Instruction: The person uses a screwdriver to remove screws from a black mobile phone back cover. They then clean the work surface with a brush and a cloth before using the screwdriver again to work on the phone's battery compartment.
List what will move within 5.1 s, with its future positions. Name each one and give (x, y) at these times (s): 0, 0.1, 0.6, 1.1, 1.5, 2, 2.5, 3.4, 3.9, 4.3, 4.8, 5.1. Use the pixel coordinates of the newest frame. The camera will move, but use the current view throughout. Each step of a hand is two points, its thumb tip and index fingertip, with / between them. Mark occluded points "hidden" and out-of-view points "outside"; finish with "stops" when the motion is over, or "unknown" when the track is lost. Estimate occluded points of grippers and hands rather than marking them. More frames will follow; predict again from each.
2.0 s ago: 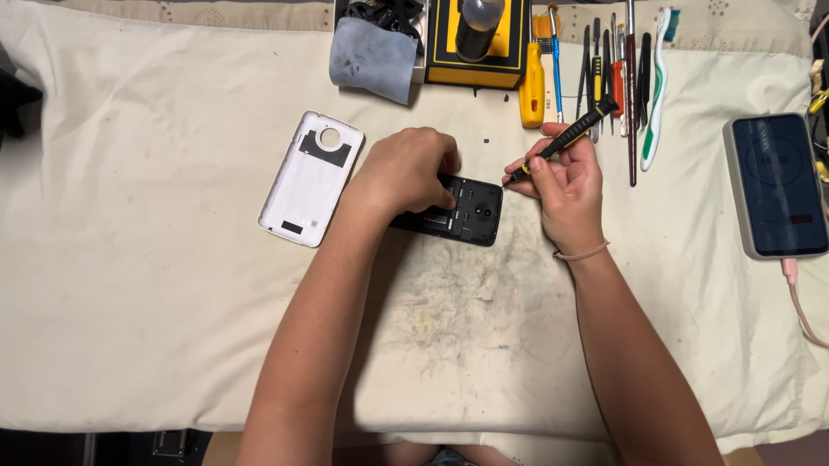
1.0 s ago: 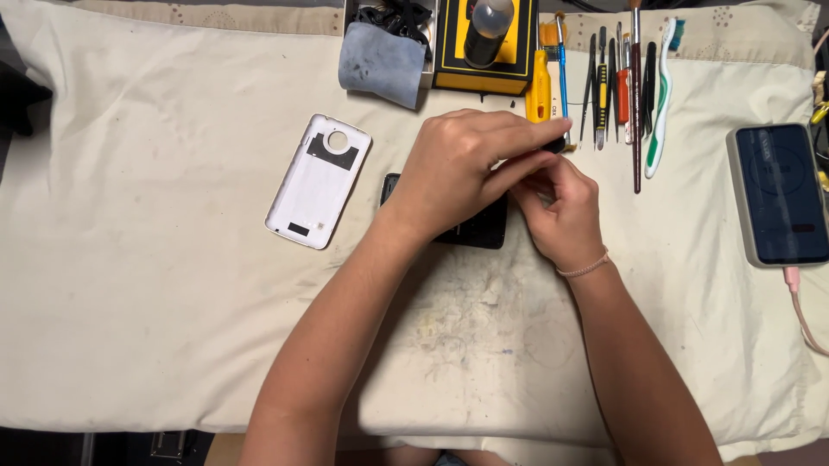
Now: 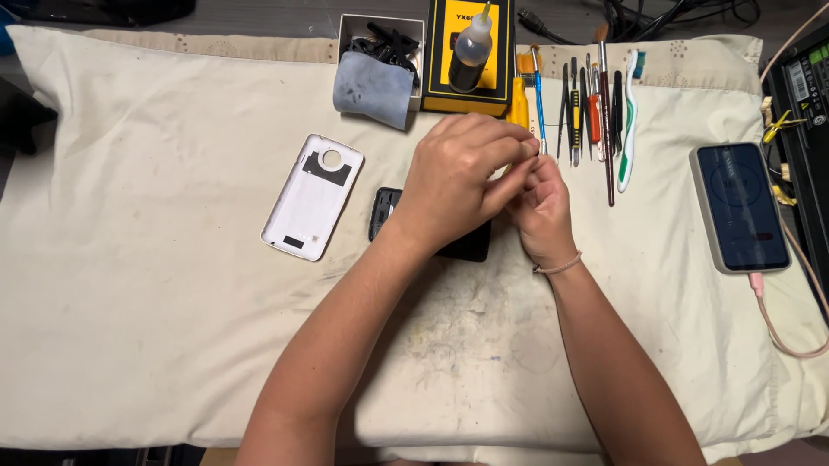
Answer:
black mobile phone: (430, 224) (430, 224) (428, 225) (446, 234) (447, 236) (436, 200) (442, 187) (445, 185) (447, 185) (446, 186) (426, 190) (426, 190)
black and yellow precision screwdriver: (516, 172) (515, 171) (510, 191) (488, 237) (535, 216) (518, 207) (451, 176) (438, 189) (422, 190) (428, 184) (418, 198) (414, 198)
left hand: (533, 160)/(523, 163) (530, 158)/(520, 160) (531, 170)/(520, 172) (508, 202)/(499, 203) (467, 242)/(472, 179) (385, 234)/(400, 195) (396, 224)/(401, 180) (395, 226)/(402, 182) (397, 224)/(405, 184) (395, 224)/(403, 183) (414, 187)/(422, 176) (414, 191)/(423, 186)
right hand: (501, 186)/(506, 168) (502, 184)/(506, 172) (498, 197)/(512, 177) (518, 227)/(494, 198) (524, 213)/(542, 196) (508, 196)/(534, 190) (450, 171)/(466, 150) (430, 198)/(441, 172) (412, 210)/(412, 177) (416, 206)/(408, 194) (402, 212)/(408, 196) (411, 208)/(417, 191)

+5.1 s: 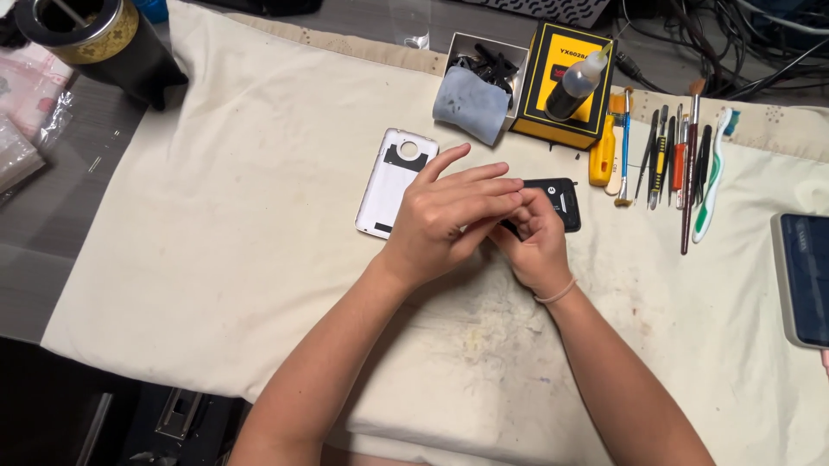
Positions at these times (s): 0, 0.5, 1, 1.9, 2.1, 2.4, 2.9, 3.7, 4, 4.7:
left hand: (514, 205)/(525, 202) (509, 203)/(518, 198) (505, 208)/(514, 196) (505, 212)/(510, 199) (505, 214)/(519, 199) (497, 206)/(512, 188) (502, 215)/(515, 193) (498, 222)/(514, 196) (488, 226)/(513, 198) (480, 224)/(513, 196)
right hand: (488, 222)/(497, 206) (478, 235)/(486, 200) (491, 217)/(477, 201) (491, 220)/(478, 209) (476, 226)/(490, 202) (497, 214)/(484, 199) (481, 231)/(489, 199) (486, 226)/(479, 203) (485, 226)/(481, 215) (488, 223)/(480, 204)

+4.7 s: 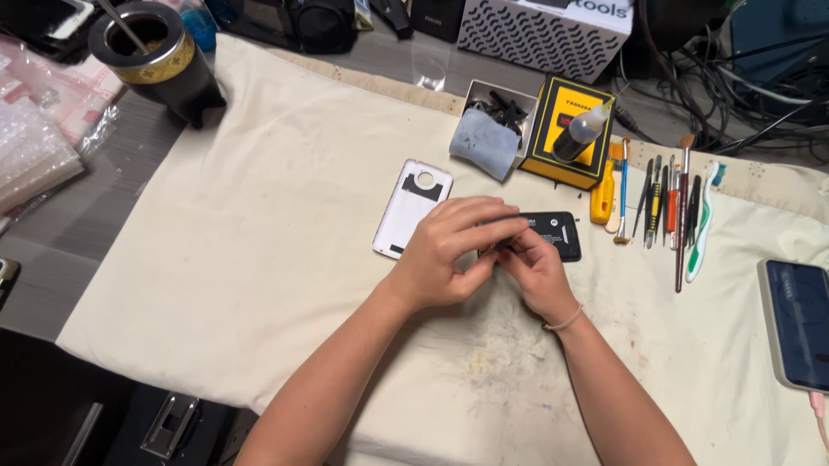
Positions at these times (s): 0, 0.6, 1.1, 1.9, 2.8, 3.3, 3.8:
black mobile phone: (528, 238) (528, 238) (528, 238) (528, 238) (528, 238) (529, 253) (529, 259)
black and yellow precision screwdriver: (504, 242) (505, 238) (516, 223) (552, 223) (514, 232) (559, 247) (566, 219)
left hand: (496, 249)/(528, 224) (493, 244)/(527, 216) (469, 231)/(488, 195) (465, 231)/(466, 228) (447, 217)/(449, 204) (484, 285)/(483, 229) (490, 296)/(480, 238)
right hand: (498, 250)/(491, 232) (497, 246)/(491, 231) (504, 242)/(502, 230) (520, 232)/(525, 222) (492, 276)/(506, 221) (531, 239)/(524, 231) (539, 226)/(536, 230)

